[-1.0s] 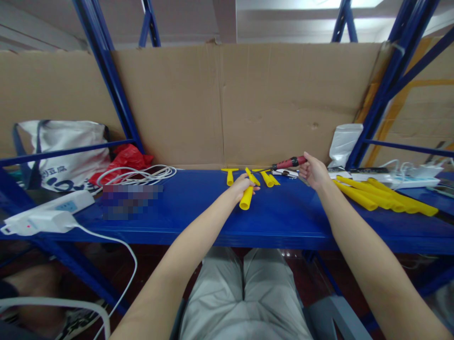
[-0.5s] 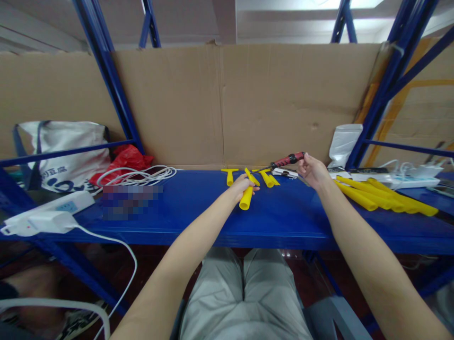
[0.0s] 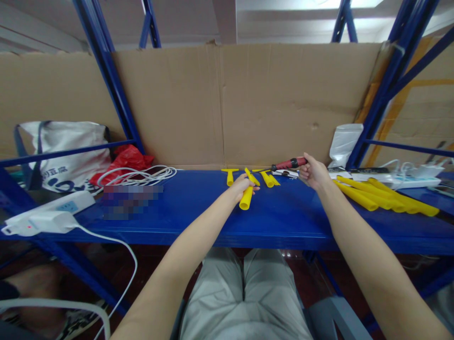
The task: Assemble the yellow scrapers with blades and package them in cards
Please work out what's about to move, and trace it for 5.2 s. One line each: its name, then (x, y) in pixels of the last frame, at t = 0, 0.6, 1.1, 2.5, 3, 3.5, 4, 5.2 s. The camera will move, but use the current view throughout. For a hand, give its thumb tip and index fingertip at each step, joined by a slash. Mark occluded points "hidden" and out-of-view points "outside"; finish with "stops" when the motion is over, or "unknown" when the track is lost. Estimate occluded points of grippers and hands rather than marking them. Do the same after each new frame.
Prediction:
red and black screwdriver: (287, 165) (286, 164) (285, 161) (286, 163) (290, 167) (285, 178) (283, 191) (282, 190)
right hand: (302, 151)/(301, 159) (301, 152)/(303, 160) (301, 150)/(303, 157) (300, 149)/(304, 159) (305, 152)/(313, 160) (298, 166)/(302, 168) (291, 181)/(295, 185) (284, 174)/(293, 173)

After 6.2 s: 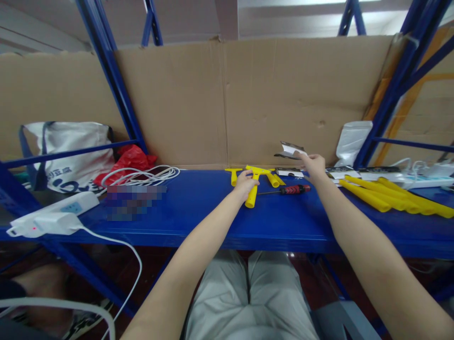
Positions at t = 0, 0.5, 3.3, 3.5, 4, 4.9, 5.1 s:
yellow scraper: (254, 189) (239, 179) (270, 190) (275, 188) (280, 189) (278, 190) (270, 181)
black and white packaging card: (284, 167) (276, 158) (258, 165) (258, 164) (260, 168) (255, 172) (255, 174)
left hand: (260, 184)/(253, 170) (240, 172)/(235, 164) (244, 160)/(248, 162) (238, 158)/(247, 163) (256, 165)/(253, 167) (249, 173)/(247, 168) (248, 174)/(245, 166)

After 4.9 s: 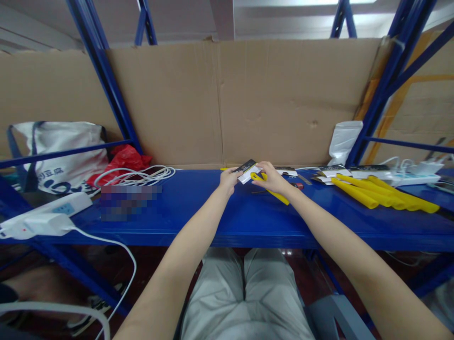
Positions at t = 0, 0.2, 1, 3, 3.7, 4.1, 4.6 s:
yellow scraper: (270, 188) (263, 180) (261, 179) (359, 186) (370, 184) stops
black and white packaging card: (248, 171) (248, 173) (248, 173) (341, 168) stops
left hand: (243, 173)/(241, 167) (243, 173)/(239, 165) (240, 173)/(235, 166) (246, 176)/(245, 171) (251, 179)/(253, 180) stops
right hand: (253, 181)/(254, 169) (256, 181)/(257, 174) (257, 181)/(253, 181) (353, 177)/(343, 175) (304, 168)/(301, 170) (271, 182)/(266, 177) (265, 176)/(259, 174)

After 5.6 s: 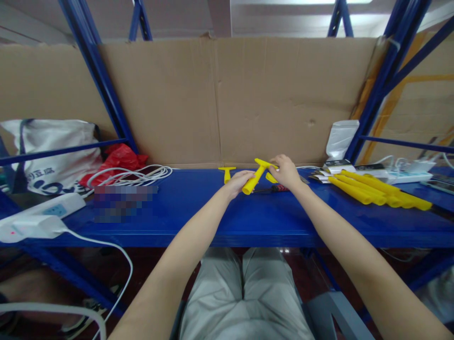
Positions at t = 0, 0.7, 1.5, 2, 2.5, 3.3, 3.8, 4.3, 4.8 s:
yellow scraper: (255, 178) (254, 183) (245, 188) stops
metal scraper blade: (302, 178) (302, 178) (302, 178) (301, 178) (287, 175) (258, 169) (256, 172) stops
left hand: (254, 176)/(257, 173) (257, 188)/(257, 183) (257, 186)/(252, 185) (256, 187)/(252, 185) (257, 187)/(252, 185) (254, 183)/(250, 181) (253, 180)/(248, 179) (253, 179)/(248, 176) (254, 182)/(252, 168)
right hand: (271, 166)/(268, 163) (271, 171)/(268, 175) (298, 172)/(304, 174) (301, 180)/(308, 178) unknown

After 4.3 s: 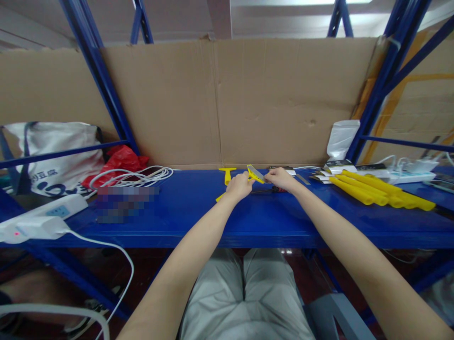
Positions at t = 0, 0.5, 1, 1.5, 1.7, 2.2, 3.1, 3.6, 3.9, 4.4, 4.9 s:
metal scraper blade: (256, 173) (258, 175) (260, 171) (259, 173) (260, 175) (261, 177) (271, 181) (271, 181) (265, 176) stops
left hand: (253, 179)/(248, 177) (254, 183)/(252, 169) (254, 182)/(250, 171) (255, 182)/(252, 171) (255, 183)/(257, 172) (256, 184)/(259, 174) (262, 186)/(267, 177) (262, 186)/(268, 178) (259, 184)/(263, 176) stops
right hand: (265, 177)/(268, 182) (262, 178)/(264, 181) (265, 173)/(266, 168) (262, 177)/(262, 174) (262, 177)/(264, 178) (262, 177)/(266, 181) (264, 172)/(266, 176) (265, 171)/(267, 175) (263, 174)/(263, 177) (285, 178)/(283, 181) (273, 183)/(268, 187)

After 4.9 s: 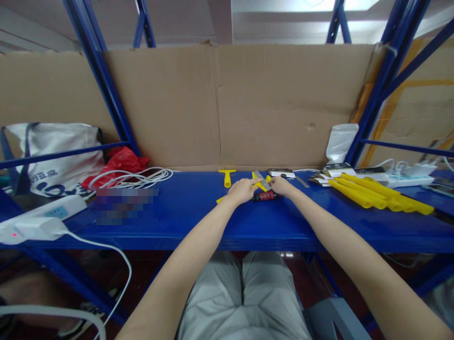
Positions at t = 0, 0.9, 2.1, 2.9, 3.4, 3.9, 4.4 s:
yellow scraper clamp plate: (270, 178) (270, 179) (272, 179) (284, 173) (272, 172) (263, 178) (262, 179)
right hand: (272, 185)/(268, 189) (274, 184)/(269, 183) (277, 181)/(277, 182) (285, 167)/(280, 167) (270, 172)/(270, 172) (259, 175)/(263, 179) (258, 177)/(263, 179)

